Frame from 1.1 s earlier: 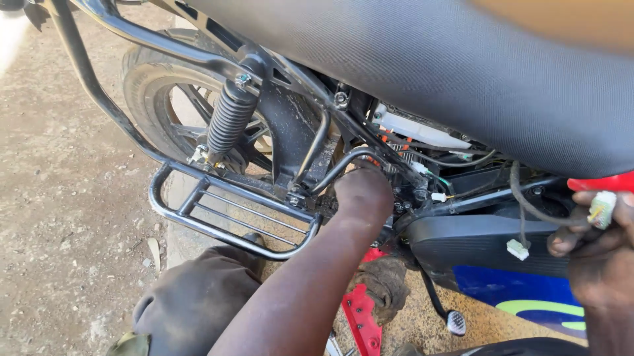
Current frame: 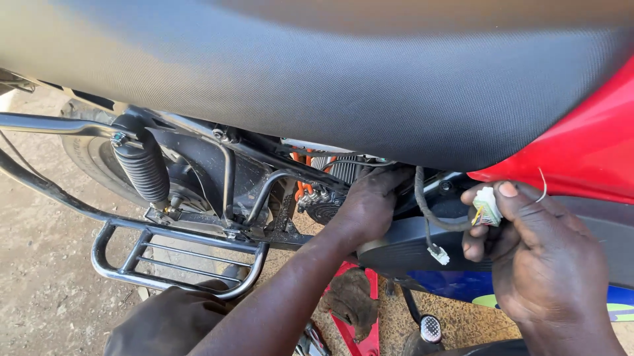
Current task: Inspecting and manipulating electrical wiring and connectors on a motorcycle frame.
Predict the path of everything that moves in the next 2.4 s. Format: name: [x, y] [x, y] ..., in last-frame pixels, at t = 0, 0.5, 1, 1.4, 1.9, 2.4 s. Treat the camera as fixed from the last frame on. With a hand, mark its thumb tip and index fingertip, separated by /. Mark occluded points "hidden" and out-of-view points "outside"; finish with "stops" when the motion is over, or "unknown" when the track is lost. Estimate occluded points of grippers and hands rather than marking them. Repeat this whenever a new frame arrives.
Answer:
wiring harness with white multi-pin connector: [485, 208] [486, 207] [500, 202] [537, 199] stops
left hand: [388, 193]/[417, 172] [395, 196]/[409, 185] [380, 187]/[397, 181] [408, 180]/[411, 184] [394, 161]/[407, 161] [400, 164]/[409, 163]
right hand: [506, 184]/[478, 195] [505, 186]/[480, 196] [524, 186]/[504, 192] [555, 184]/[515, 192] [553, 181]/[513, 191] [545, 183]/[517, 194]

